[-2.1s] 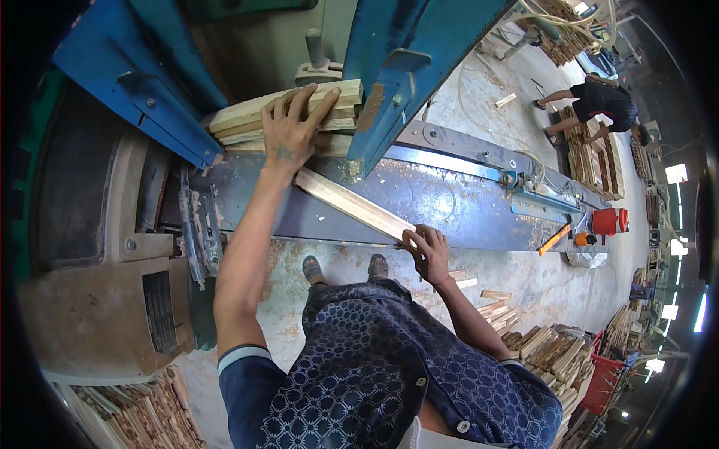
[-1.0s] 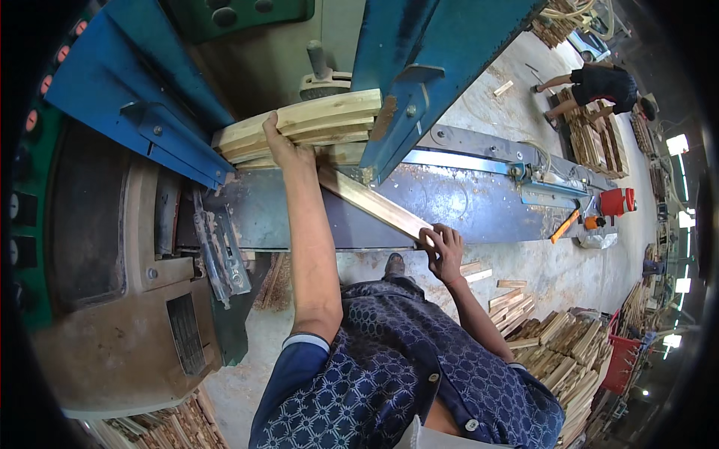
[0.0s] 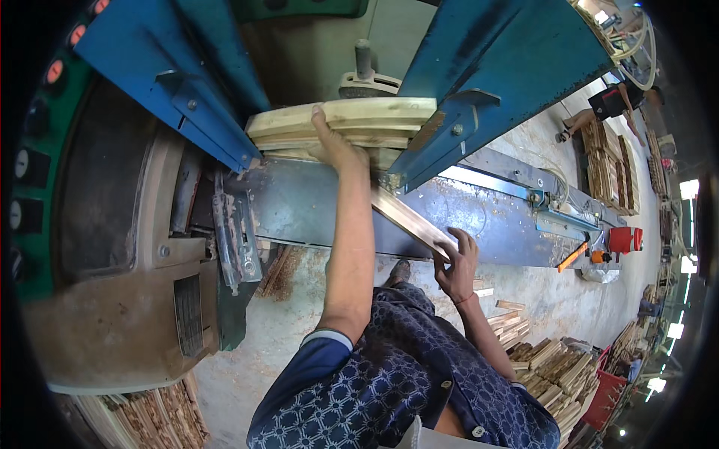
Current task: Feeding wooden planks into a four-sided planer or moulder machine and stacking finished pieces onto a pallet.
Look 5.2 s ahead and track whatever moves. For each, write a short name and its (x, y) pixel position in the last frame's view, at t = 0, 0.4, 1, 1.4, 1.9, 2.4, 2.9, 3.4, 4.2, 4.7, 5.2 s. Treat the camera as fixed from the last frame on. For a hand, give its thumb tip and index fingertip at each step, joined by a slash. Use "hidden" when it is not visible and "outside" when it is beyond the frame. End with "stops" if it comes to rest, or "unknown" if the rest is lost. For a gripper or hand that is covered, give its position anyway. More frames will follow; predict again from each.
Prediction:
stack of pale wooden planks: (340, 121) (337, 90) (344, 67) (350, 66) (327, 115) (321, 140) (330, 141) (336, 130) hidden hidden hidden
left hand: (314, 107)/(320, 112) (309, 91)/(318, 83) (321, 102)/(297, 87) (314, 114)/(288, 97) (320, 144)/(308, 137) (317, 172)/(319, 175) (335, 160)/(330, 120) (323, 136)/(317, 105) (445, 402)/(444, 395) outside/(473, 447) outside/(484, 448)
right hand: (437, 254)/(438, 237) (346, 122)/(328, 63) (361, 82)/(346, 50) (368, 76)/(365, 42) (355, 126)/(344, 98) (353, 150)/(345, 126) (371, 222)/(366, 201) (404, 326)/(408, 317) (434, 447)/(432, 440) outside outside

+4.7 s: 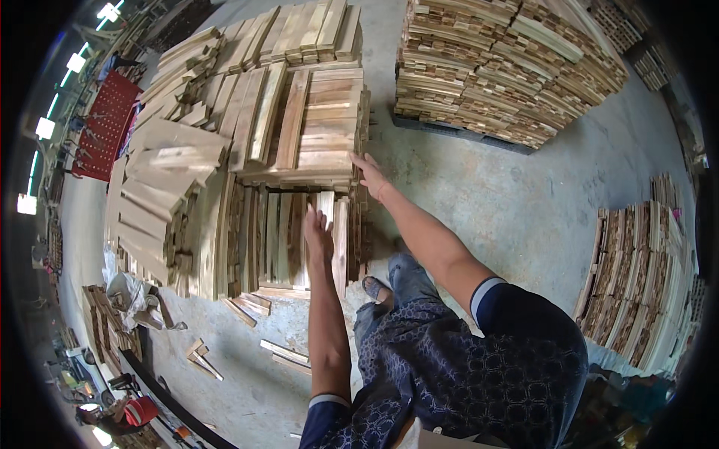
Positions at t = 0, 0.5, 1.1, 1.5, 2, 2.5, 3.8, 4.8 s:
small bundle of wooden planks: (265, 112) (265, 112) (265, 112) (247, 98) (255, 108) (251, 108) (253, 308) outside
thick bundle of wooden planks: (293, 119) (290, 115) (262, 97) (266, 90) (272, 87) (270, 90) (272, 257) outside
left hand: (310, 205)/(310, 205) (289, 181)/(288, 193) (236, 177)/(242, 180) (234, 155)/(243, 167) (268, 155)/(271, 165) (258, 129)/(242, 148) (321, 329)/(307, 333) outside
right hand: (354, 153)/(361, 154) (308, 140)/(319, 129) (252, 117)/(262, 126) (251, 119)/(276, 114) (265, 114)/(283, 112) (269, 112)/(278, 111) (331, 236)/(304, 262) outside

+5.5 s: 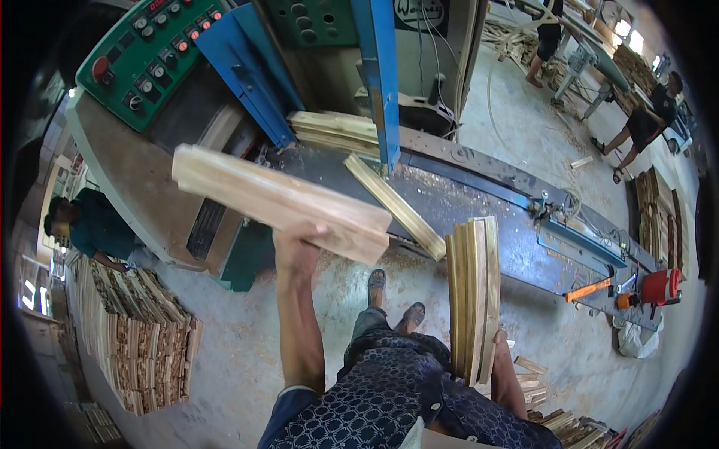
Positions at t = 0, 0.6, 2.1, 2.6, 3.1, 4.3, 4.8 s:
small bundle of wooden planks: (283, 202) (276, 14) (333, 125) stops
thick bundle of wooden planks: hidden hidden hidden hidden (445, 283) (356, 235) (355, 248)
left hand: (319, 225)/(310, 192) outside outside unknown

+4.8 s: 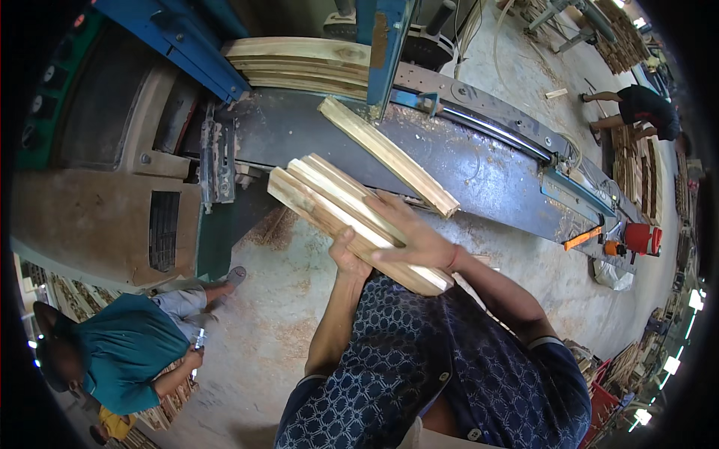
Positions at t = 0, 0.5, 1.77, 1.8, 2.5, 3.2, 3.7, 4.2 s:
thick bundle of wooden planks: (354, 222) (331, 206) (300, 60) (300, 58) (283, 169) (282, 18) outside (283, 28)
left hand: (348, 231)/(355, 201) (276, 214)/(293, 174) (279, 17)/(284, 37) (284, 18)/(291, 33) (242, 210)/(263, 102) (202, 1)/outside unknown
right hand: (380, 249)/(377, 196) (455, 194)/(424, 171) (464, 81)/(428, 70) (463, 86)/(432, 69) (407, 264)/(395, 226) (464, 179)/(508, 142) (444, 198)/(453, 172) (435, 201)/(438, 183)

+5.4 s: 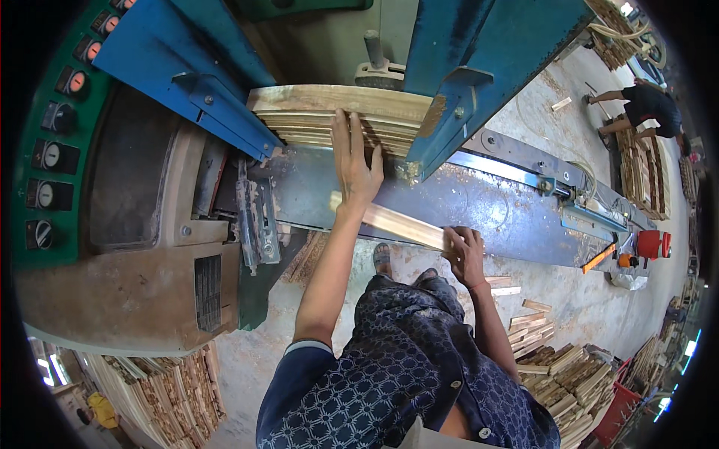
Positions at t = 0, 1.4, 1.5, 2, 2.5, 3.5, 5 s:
single pale wooden plank: (395, 223) (512, 289) stops
left hand: (377, 147)/(359, 116) (471, 313)/(476, 306) (460, 356)/(464, 353) (484, 419)/(483, 412) outside outside outside
right hand: (446, 253)/(449, 227) (435, 396)/(439, 393) (432, 405)/(434, 404) outside/(438, 448) outside outside outside

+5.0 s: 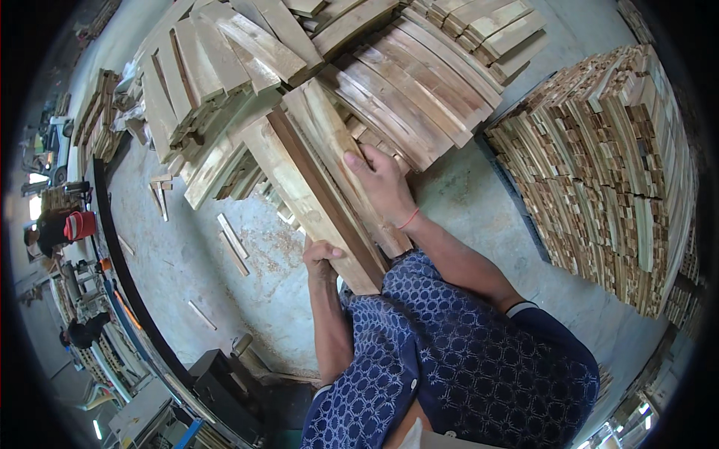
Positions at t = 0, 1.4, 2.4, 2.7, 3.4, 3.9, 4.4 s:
small bundle of reddish wooden planks: (318, 200) (333, 190) (346, 179) (372, 153) (367, 174) (278, 339) (256, 413)
thick bundle of brown wooden planks: (382, 118) (373, 116) (386, 140) (400, 129) (396, 133) (295, 232) (239, 357)
left hand: (333, 252)/(332, 207) (328, 202)/(333, 181) (345, 195)/(353, 175) (383, 164)/(388, 156) (377, 178)/(386, 157) (301, 338)/(286, 321) (257, 408)/(257, 410)
right hand: (351, 152)/(354, 166) (405, 159)/(410, 164) (417, 192)/(416, 183) (441, 184)/(430, 179) (438, 172)/(423, 166) (366, 280)/(344, 258) (262, 368)/(253, 352)

